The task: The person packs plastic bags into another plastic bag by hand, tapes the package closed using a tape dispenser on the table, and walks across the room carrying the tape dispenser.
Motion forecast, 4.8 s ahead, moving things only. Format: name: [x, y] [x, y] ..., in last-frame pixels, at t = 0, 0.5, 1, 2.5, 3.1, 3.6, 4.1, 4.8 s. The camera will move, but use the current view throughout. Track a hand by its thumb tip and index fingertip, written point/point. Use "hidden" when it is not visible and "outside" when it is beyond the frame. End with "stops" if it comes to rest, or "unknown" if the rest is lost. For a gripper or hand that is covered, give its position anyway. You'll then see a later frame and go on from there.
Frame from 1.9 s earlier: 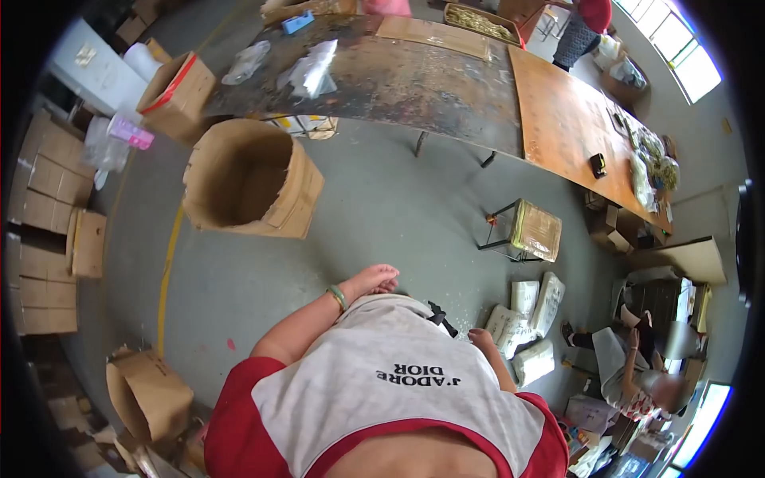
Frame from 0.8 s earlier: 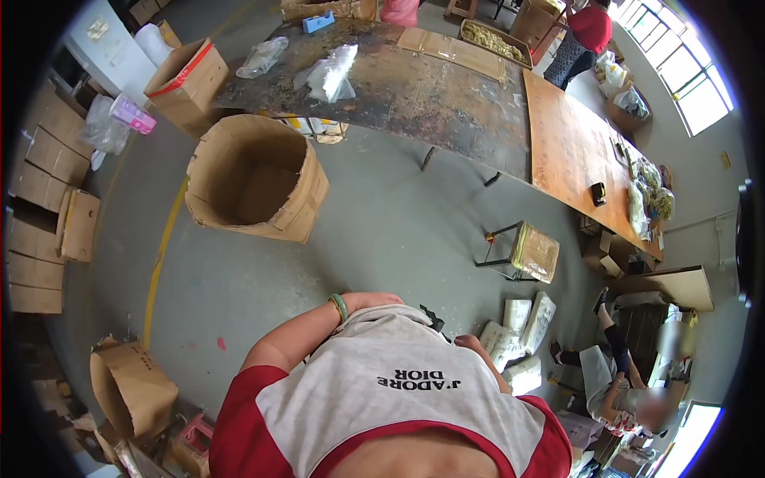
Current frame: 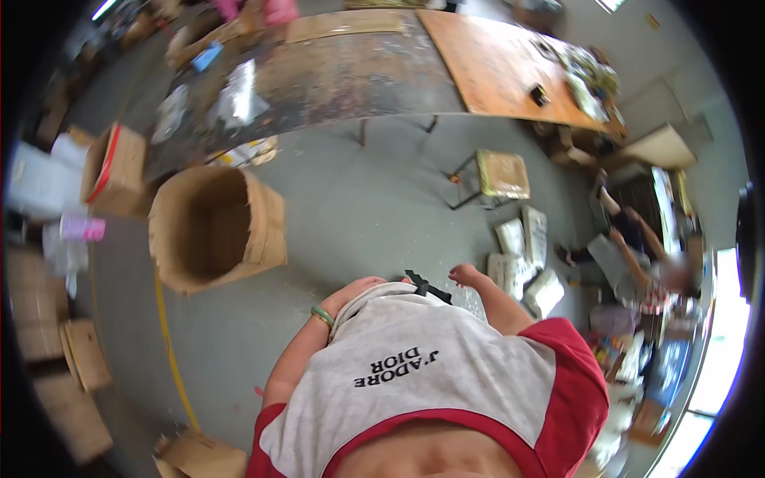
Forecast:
left hand: [381, 283]/[388, 286] [403, 282]/[407, 286] [409, 277]/[410, 283] [385, 284]/[388, 286] [399, 291]/[403, 293] [410, 288]/[411, 291] [388, 285]/[388, 286] [308, 284]/[313, 282]
right hand: [448, 277]/[449, 275] [463, 302]/[463, 301] [471, 297]/[470, 295] [456, 281]/[456, 278] [462, 288]/[461, 287] [471, 293]/[469, 292] [457, 273]/[455, 272] [382, 232]/[386, 231]

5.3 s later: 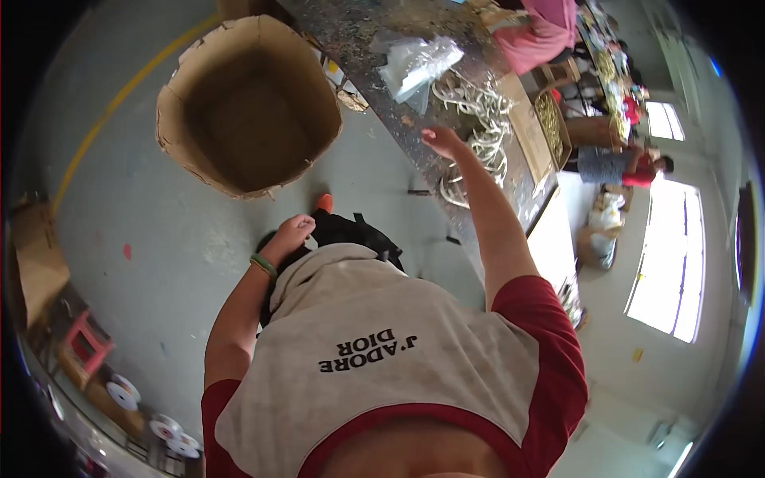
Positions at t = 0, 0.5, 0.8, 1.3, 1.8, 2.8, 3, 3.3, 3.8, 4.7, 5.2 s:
stack of clear plastic bags: [418, 66] [418, 66] [418, 66] [416, 69] [414, 68] [421, 74] [424, 72] [435, 69] [433, 66] [469, 84] [448, 115]
left hand: [313, 226]/[313, 227] [305, 172]/[307, 174] [320, 151]/[323, 154] [377, 110]/[377, 113] [371, 119]/[371, 122] [390, 105]/[390, 110] [408, 87]/[406, 86] [408, 86]/[406, 75] [413, 68]/[414, 61] [421, 62]/[413, 60] [402, 73]/[423, 85]
right hand: [422, 139]/[423, 134] [404, 79]/[404, 71] [397, 65]/[394, 43] [399, 75]/[411, 60] [401, 74]/[409, 61] [426, 61]/[425, 60] [438, 58]/[437, 59] [448, 54]/[449, 56] [443, 58]/[437, 57] [463, 61]/[451, 60] [447, 104]/[427, 95]

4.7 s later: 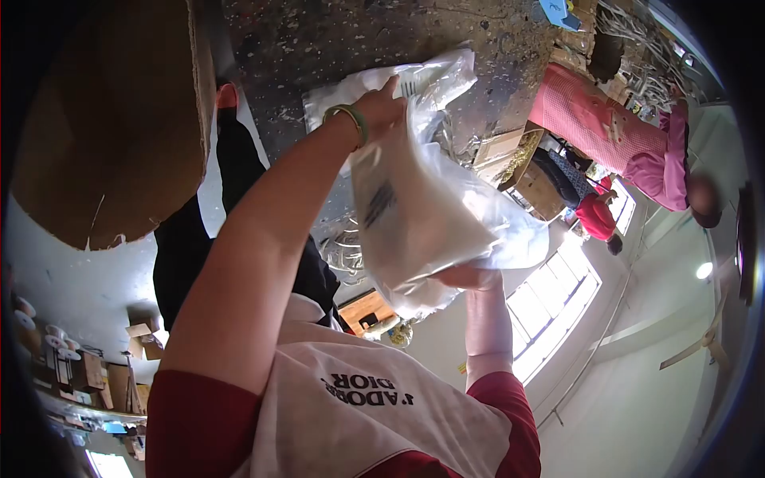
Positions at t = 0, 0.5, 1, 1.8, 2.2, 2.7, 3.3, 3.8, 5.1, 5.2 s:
stack of clear plastic bags: [430, 215] [328, 363] [290, 424] [278, 429] [287, 419] [316, 409] [335, 393] [354, 384] [386, 326] [383, 321]
left hand: [398, 107]/[394, 82] [294, 251]/[330, 262] [284, 409]/[290, 400] [279, 424]/[278, 417] [287, 411]/[284, 406] [321, 399]/[316, 397] [344, 379]/[340, 378] [364, 373]/[360, 371] [391, 328]/[394, 321] [390, 323]/[392, 316]
right hand: [433, 260]/[428, 206] [317, 402]/[299, 372] [253, 451]/[247, 437] [259, 444]/[260, 437] [273, 437]/[276, 429] [304, 424]/[305, 421] [325, 409]/[327, 407] [349, 400]/[351, 390] [381, 337]/[380, 325] [378, 330]/[377, 319]

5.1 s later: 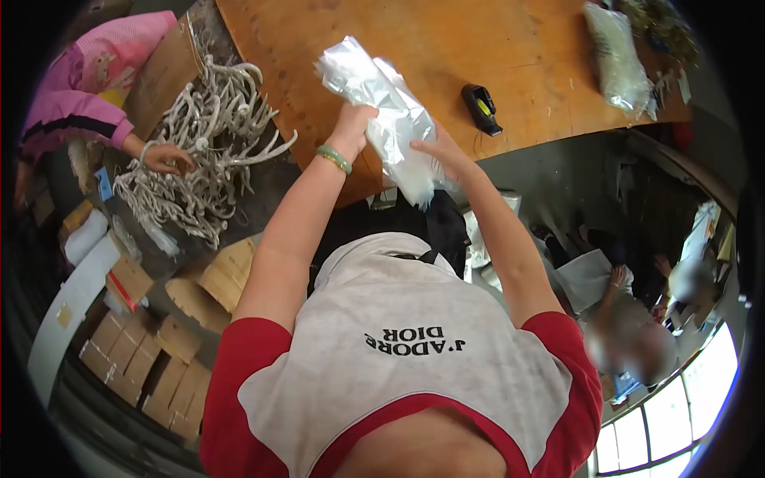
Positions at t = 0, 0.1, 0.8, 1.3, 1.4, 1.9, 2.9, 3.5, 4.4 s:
stack of clear plastic bags: [385, 117] [389, 115] [382, 123] [382, 123] [382, 123] [382, 123] [382, 123] [382, 123] [389, 145]
left hand: [378, 112]/[381, 88] [383, 103]/[383, 83] [356, 141]/[343, 122] [362, 171]/[361, 154] [362, 170]/[361, 153] [360, 172]/[357, 153] [358, 173]/[352, 154] [357, 179]/[352, 165] [378, 141]/[371, 137]
right hand: [410, 146]/[416, 118] [410, 138]/[421, 111] [416, 137]/[428, 106] [418, 141]/[420, 120] [418, 141]/[421, 120] [421, 139]/[420, 121] [418, 139]/[420, 121] [427, 133]/[429, 125] [411, 150]/[418, 129]

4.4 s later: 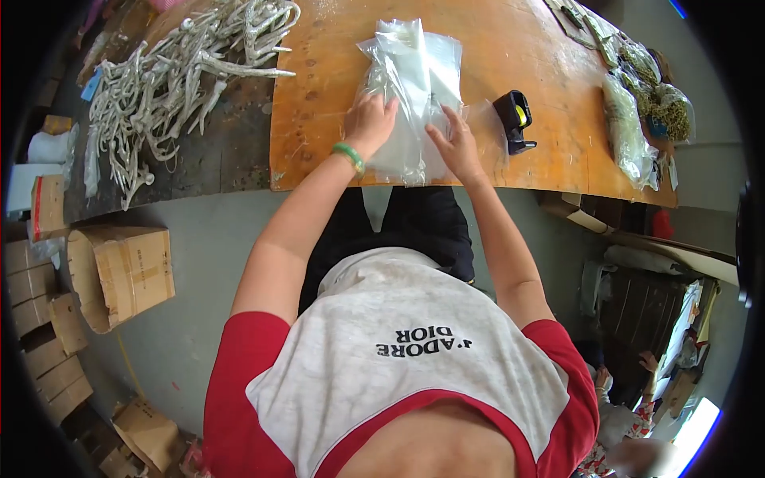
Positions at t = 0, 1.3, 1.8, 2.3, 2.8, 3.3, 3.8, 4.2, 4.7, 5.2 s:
single clear plastic bag: [480, 134] [476, 140] [524, 175] [526, 172] [471, 148] [412, 158] [407, 151] [416, 98] [411, 88] [417, 97]
left hand: [394, 100]/[384, 102] [393, 116]/[388, 85] [378, 92]/[372, 70] [400, 121]/[395, 99] [424, 134]/[419, 101] [394, 130]/[389, 134] [384, 157]/[383, 150] [378, 106]/[379, 107] [382, 106]/[385, 107] [396, 111]/[376, 95]
right hand: [431, 127]/[445, 108] [493, 134]/[487, 133] [544, 164]/[539, 161] [545, 159]/[533, 152] [469, 109]/[438, 109] [516, 128]/[471, 110] [480, 100]/[474, 93] [487, 50]/[467, 40] [439, 111]/[420, 122] [428, 120]/[428, 129]

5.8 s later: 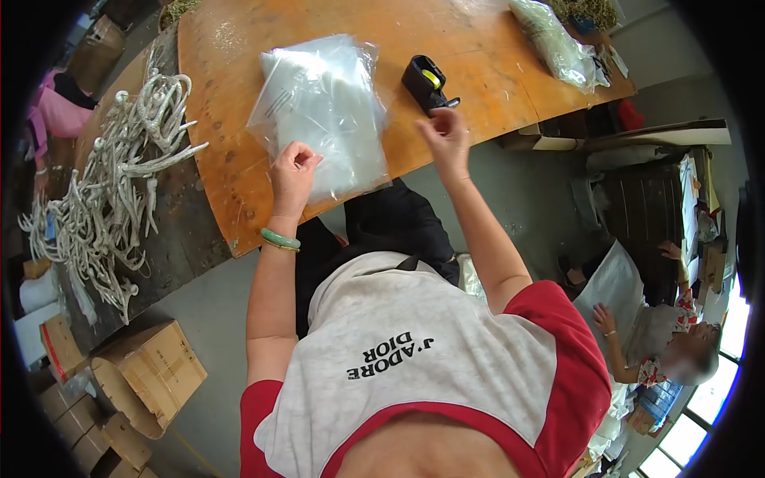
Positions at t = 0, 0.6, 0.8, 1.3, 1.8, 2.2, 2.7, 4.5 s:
single clear plastic bag: [313, 114] [310, 111] [322, 110] [323, 110] [302, 104] [291, 111] [316, 117] hidden
black tape dispenser: [428, 85] [454, 83] [482, 87] [480, 88] [480, 88] [480, 88] [480, 88] hidden
left hand: [320, 156]/[311, 155] [322, 161]/[322, 159] [325, 162]/[326, 160] [323, 161]/[323, 161] [315, 161]/[308, 162] [309, 171]/[302, 173] [305, 185]/[295, 171] unknown
right hand: [414, 122]/[432, 112] [452, 103]/[465, 99] [476, 111]/[490, 108] [498, 111]/[513, 99] [324, 172]/[310, 145] [328, 165]/[330, 158] [405, 163]/[408, 147] unknown

